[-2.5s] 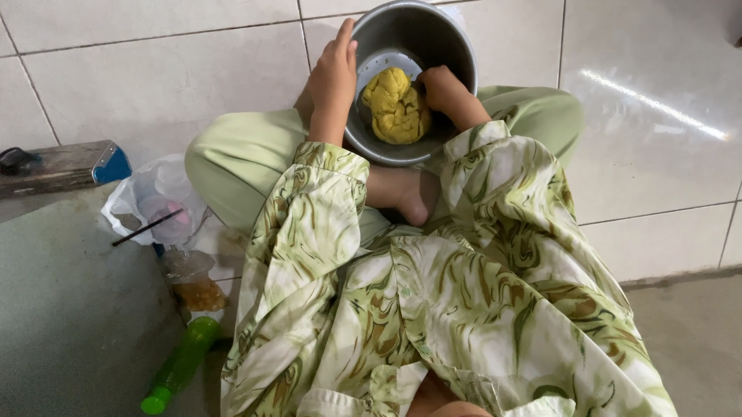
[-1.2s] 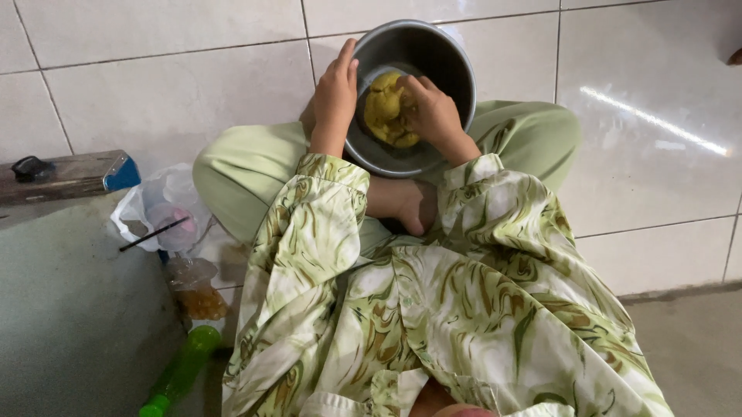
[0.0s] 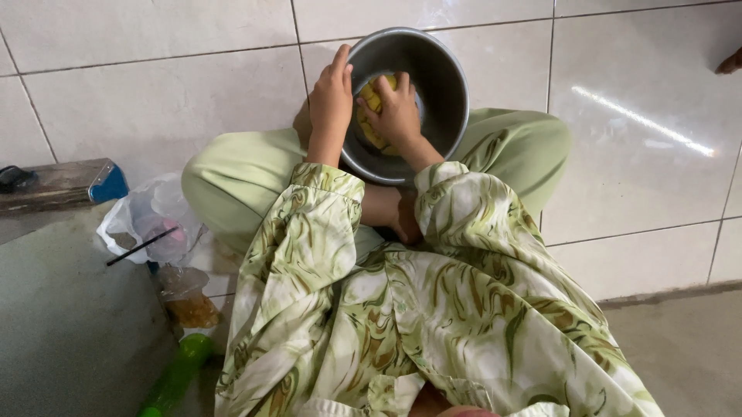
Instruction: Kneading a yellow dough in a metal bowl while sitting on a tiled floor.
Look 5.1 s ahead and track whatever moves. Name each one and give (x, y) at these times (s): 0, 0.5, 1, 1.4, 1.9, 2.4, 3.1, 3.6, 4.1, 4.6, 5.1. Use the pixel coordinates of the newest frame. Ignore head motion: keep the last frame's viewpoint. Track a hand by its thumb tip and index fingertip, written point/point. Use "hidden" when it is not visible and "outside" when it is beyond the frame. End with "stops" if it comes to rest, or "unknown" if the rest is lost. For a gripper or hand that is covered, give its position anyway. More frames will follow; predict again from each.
yellow dough: (384, 112) (398, 95) (401, 97) (403, 106) (397, 120) (399, 115) (391, 129) (409, 121) (401, 124) (400, 102) (396, 111)
left hand: (348, 70)/(345, 45) (350, 69)/(348, 42) (417, 122)/(418, 70) (413, 115)/(413, 78) (420, 128)/(413, 104) (402, 85)/(395, 84) (420, 139)/(422, 95) (425, 120)/(429, 90) (426, 130)/(418, 111) (421, 104)/(415, 84) (393, 136)/(399, 101)
right hand: (364, 102)/(375, 82) (389, 132)/(383, 116) (458, 79)/(472, 51) (454, 88)/(458, 66) stops

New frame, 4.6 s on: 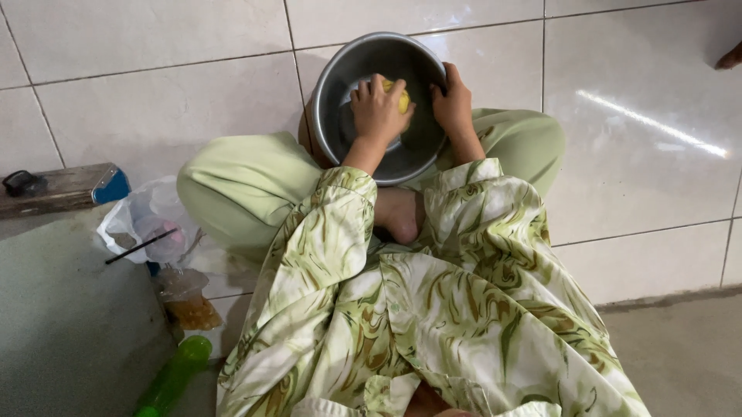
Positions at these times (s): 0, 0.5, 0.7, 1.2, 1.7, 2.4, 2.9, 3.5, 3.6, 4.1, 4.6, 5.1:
yellow dough: (387, 102) (382, 111) (384, 113) (385, 114) (368, 99) (381, 107) (375, 108) (380, 110) (380, 103) (377, 126) (381, 137) (383, 126)
left hand: (408, 103)/(401, 84) (380, 135)/(384, 101) (399, 144)/(397, 89) (397, 124)/(383, 90) (380, 90)/(366, 74) (360, 100)/(363, 108) (374, 82)/(363, 82) (371, 89)/(364, 95) (368, 96)/(364, 102) (374, 96)/(366, 103) (373, 101)/(366, 115) (376, 106)/(369, 108)
right hand: (437, 90)/(440, 64) (437, 90)/(442, 64) (435, 89)/(439, 63) (435, 91)/(442, 60) (380, 96)/(380, 85) (400, 108)/(396, 92) (376, 83)/(385, 86) (391, 86)/(397, 99) (399, 92)/(400, 104) (379, 96)/(384, 96) (390, 99)/(393, 107) (385, 110)/(397, 113)

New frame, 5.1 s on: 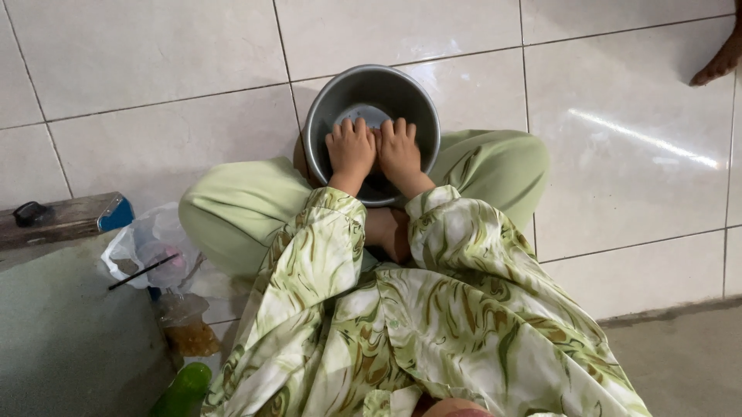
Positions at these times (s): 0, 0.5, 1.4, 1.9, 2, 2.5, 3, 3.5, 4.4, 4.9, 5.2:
yellow dough: (374, 147) (373, 148) (361, 143) (364, 128) (365, 125) (366, 154) (372, 150) (388, 151) (367, 144) (362, 139) (366, 122)
left hand: (367, 129)/(361, 131) (371, 114)/(361, 125) (332, 86)/(326, 68) (324, 92)/(322, 89) (323, 92)/(319, 91) (324, 94)/(321, 93) (321, 96)/(322, 88) (327, 96)/(324, 85) (326, 101)/(324, 93) (324, 99)/(319, 84) (324, 96)/(319, 85)
right hand: (376, 133)/(387, 135) (374, 120)/(379, 123) (355, 169)/(347, 124) (349, 148)/(352, 106) (355, 137)/(364, 91) (344, 172)/(353, 157) (371, 114)/(380, 121) (378, 166)/(366, 132) (368, 161)/(376, 133) (357, 130)/(364, 108) (377, 143)/(374, 114)

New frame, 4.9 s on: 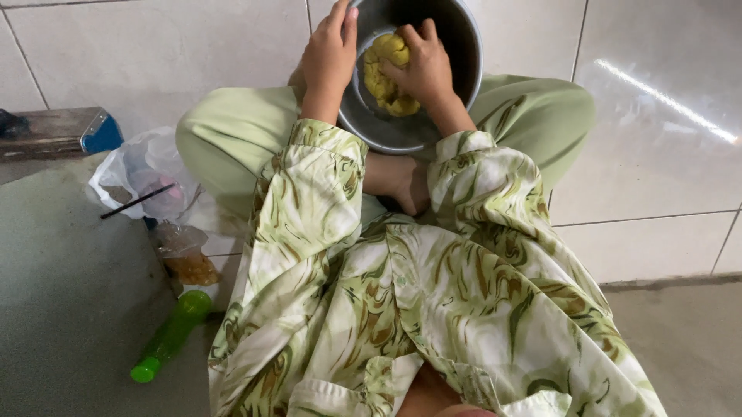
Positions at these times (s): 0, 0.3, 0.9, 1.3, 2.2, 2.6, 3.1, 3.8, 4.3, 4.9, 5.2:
yellow dough: (392, 74) (404, 54) (391, 83) (402, 61) (398, 85) (384, 98) (373, 83) (391, 62) (382, 86) (392, 65) (411, 73)
right hand: (387, 62)/(399, 34) (412, 83)/(417, 44) (382, 99)/(383, 55) (404, 78)/(409, 40) (398, 82)/(400, 39) (373, 122)/(382, 83) (363, 60)/(384, 52) (404, 103)/(402, 77) (355, 77)/(379, 41) (392, 48)/(417, 29) (404, 107)/(421, 99)

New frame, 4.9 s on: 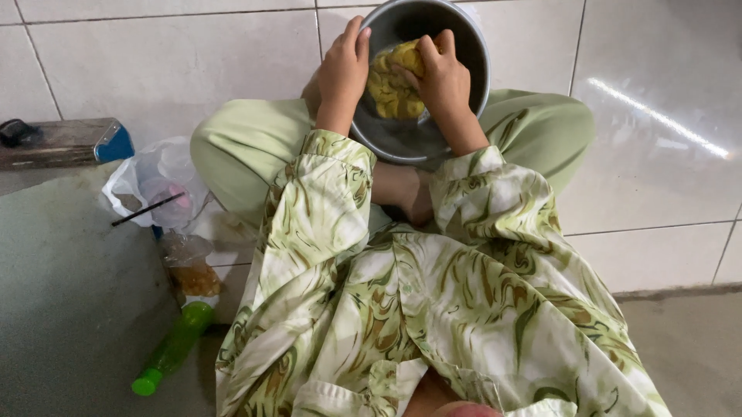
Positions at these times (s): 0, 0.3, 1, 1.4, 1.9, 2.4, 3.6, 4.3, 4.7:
yellow dough: (398, 80) (416, 87) (411, 98) (428, 78) (408, 79) (410, 81) (397, 99) (404, 87) (415, 71)
right hand: (397, 65)/(421, 47) (409, 119)/(425, 111) (397, 78)/(413, 60) (417, 76)/(433, 58) (399, 105)/(385, 59) (403, 74)/(412, 47) (387, 67)/(398, 65) (388, 111)/(391, 66) (407, 84)/(431, 54)

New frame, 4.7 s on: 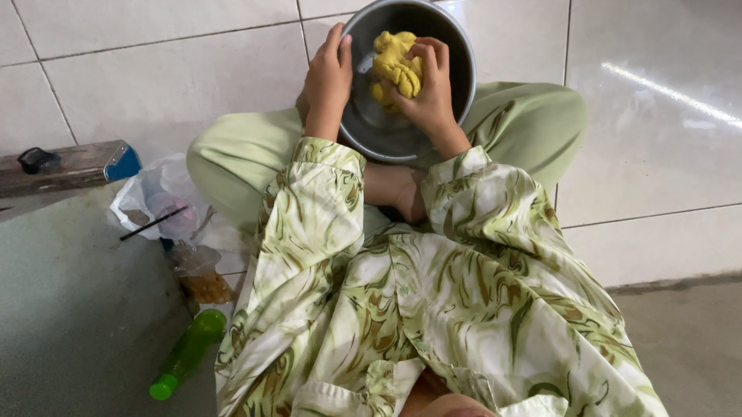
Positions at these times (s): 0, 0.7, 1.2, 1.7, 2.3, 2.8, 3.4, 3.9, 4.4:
yellow dough: (395, 70) (381, 70) (394, 100) (386, 103) (390, 85) (393, 72) (398, 91) (400, 83) (394, 90)
right hand: (389, 83)/(410, 52) (374, 100)/(377, 52) (391, 102)/(402, 68) (369, 97)/(391, 73) (385, 81)/(409, 72) (384, 100)/(391, 46) (387, 118)/(398, 65) (389, 80)/(410, 56) (384, 111)/(399, 77)

